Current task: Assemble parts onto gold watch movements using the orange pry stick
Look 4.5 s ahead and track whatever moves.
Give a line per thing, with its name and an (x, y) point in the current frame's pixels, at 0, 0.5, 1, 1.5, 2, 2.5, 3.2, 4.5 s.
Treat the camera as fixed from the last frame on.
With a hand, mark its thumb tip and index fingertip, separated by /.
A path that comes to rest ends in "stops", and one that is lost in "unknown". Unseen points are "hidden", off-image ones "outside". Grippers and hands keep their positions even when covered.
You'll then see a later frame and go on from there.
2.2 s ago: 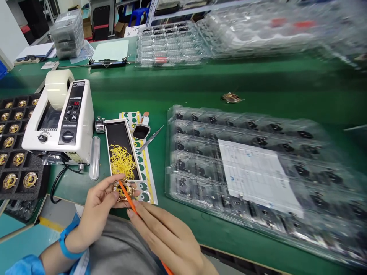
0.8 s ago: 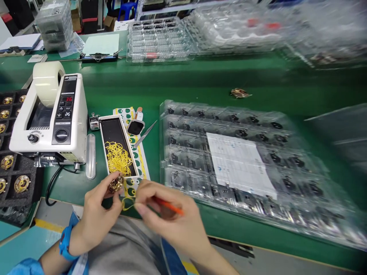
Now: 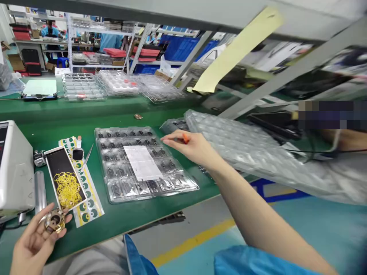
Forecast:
orange pry stick: (185, 138) (155, 141) (104, 215) (99, 211) (100, 215) (98, 227) (92, 216) (97, 241)
gold watch case: (54, 222) (71, 220) (71, 216) (70, 227) (75, 231) (72, 228) (73, 228) (69, 246)
left hand: (59, 222)/(54, 205) (74, 221)/(71, 205) (86, 224)/(85, 232) (71, 236)/(67, 210) (78, 242)/(77, 211) (78, 224)/(77, 214) (78, 222)/(78, 218) (73, 240)/(71, 230)
right hand: (159, 141)/(160, 145) (147, 140)/(151, 146) (83, 219)/(88, 232) (76, 218)/(81, 228) (77, 223)/(79, 233) (78, 221)/(80, 231) (79, 219)/(80, 227) (77, 237)/(72, 238)

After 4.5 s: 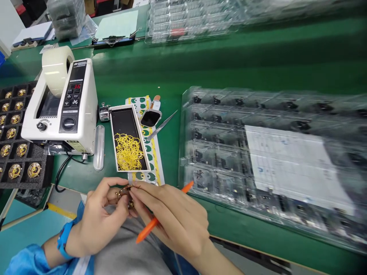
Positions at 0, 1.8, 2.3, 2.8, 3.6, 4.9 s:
orange pry stick: (165, 212) (145, 204) (157, 205) (170, 205) (169, 199) hidden
gold watch case: (125, 197) (121, 191) (130, 196) (140, 201) (148, 205) hidden
piece of clear tape: hidden hidden (53, 155) (85, 170) (145, 203) hidden
left hand: (128, 194)/(128, 185) (115, 190)/(127, 177) (52, 153)/(61, 161) (84, 175)/(80, 195) (142, 198)/(135, 212) (11, 130)/(21, 136)
right hand: (136, 195)/(131, 192) (126, 193)/(126, 207) unknown

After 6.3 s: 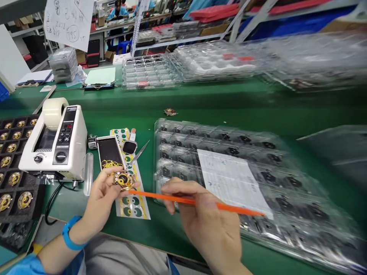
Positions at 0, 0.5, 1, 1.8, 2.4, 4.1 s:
orange pry stick: (196, 202) (145, 214) (185, 208) (224, 255) (136, 220) hidden
gold watch case: (123, 180) (123, 170) (130, 177) (118, 207) (120, 212) (128, 209)
left hand: (125, 180)/(123, 170) (122, 173)/(122, 161) (129, 183)/(129, 166) (132, 209)/(126, 200) (122, 221)/(129, 197) (138, 220)/(136, 211)
right hand: (199, 188)/(161, 193) (147, 218)/(129, 212) (154, 196)/(153, 184) (217, 249)/(173, 231) (132, 208)/(126, 211) unknown

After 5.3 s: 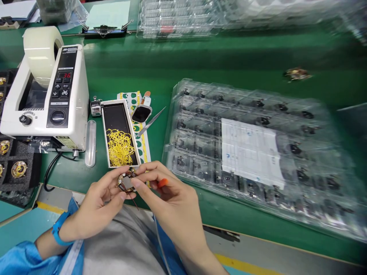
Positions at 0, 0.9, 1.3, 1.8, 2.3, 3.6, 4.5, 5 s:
orange pry stick: (163, 183) (132, 191) (149, 201) (151, 201) (151, 205) (144, 216) (147, 195) (156, 196)
gold watch case: (127, 182) (114, 175) (115, 185) (117, 187) (121, 187) (110, 195) (113, 191) (125, 194)
piece of clear tape: hidden hidden hidden hidden hidden hidden (38, 150) (32, 159)
left hand: (128, 192)/(132, 168) (119, 177)/(122, 181) (122, 182)/(122, 175) (126, 181)/(121, 184) (122, 187)/(130, 175) (125, 195)/(115, 197) (96, 197)/(106, 199) (36, 152)/(49, 161)
right hand: (133, 177)/(133, 187) (129, 181)/(122, 182) (126, 182)/(121, 180) (129, 183)/(122, 182) (129, 190)/(125, 187) (127, 191)/(127, 209) (125, 190)/(120, 199) unknown

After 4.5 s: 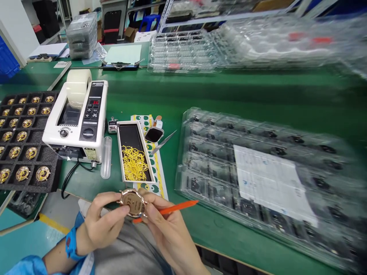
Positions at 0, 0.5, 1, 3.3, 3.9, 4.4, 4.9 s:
orange pry stick: (167, 211) (177, 213) (187, 216) (205, 86) (167, 124) (195, 131) (203, 234)
gold watch case: (132, 203) (145, 207) (158, 212) (178, 95) hidden hidden hidden
gold watch case: (46, 111) (46, 111) (46, 111) (46, 111) outside (111, 193) (132, 178)
piece of clear tape: (68, 156) (63, 163) (134, 205) hidden hidden hidden hidden
left hand: (116, 207)/(127, 209) (68, 157)/(75, 167) (130, 192)/(118, 213) (41, 113)/(40, 115) (8, 132)/(1, 134) (113, 185)/(114, 175) (130, 182)/(129, 166)

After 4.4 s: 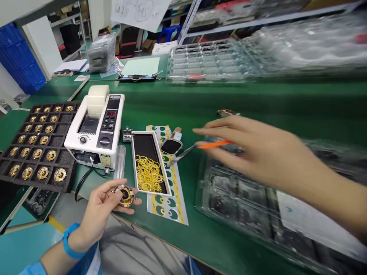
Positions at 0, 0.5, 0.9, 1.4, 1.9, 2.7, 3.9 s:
orange pry stick: (215, 144) (220, 250) (174, 241) (185, 245) (225, 254) (201, 257) (184, 243)
gold watch case: (124, 196) (146, 185) (151, 193) (151, 195) (150, 196) (147, 195) (148, 206)
left hand: (126, 189)/(127, 181) (143, 189)/(143, 174) (150, 188)/(151, 181) (157, 198)/(154, 183) (148, 204)/(154, 183) (158, 201)/(151, 185) (152, 205)/(156, 201)
right hand: (200, 151)/(193, 141) (202, 238)/(179, 222) (178, 247)/(157, 236) (191, 258)/(167, 245) (196, 234)/(182, 229) (185, 252)/(169, 242) (163, 216)/(157, 212)

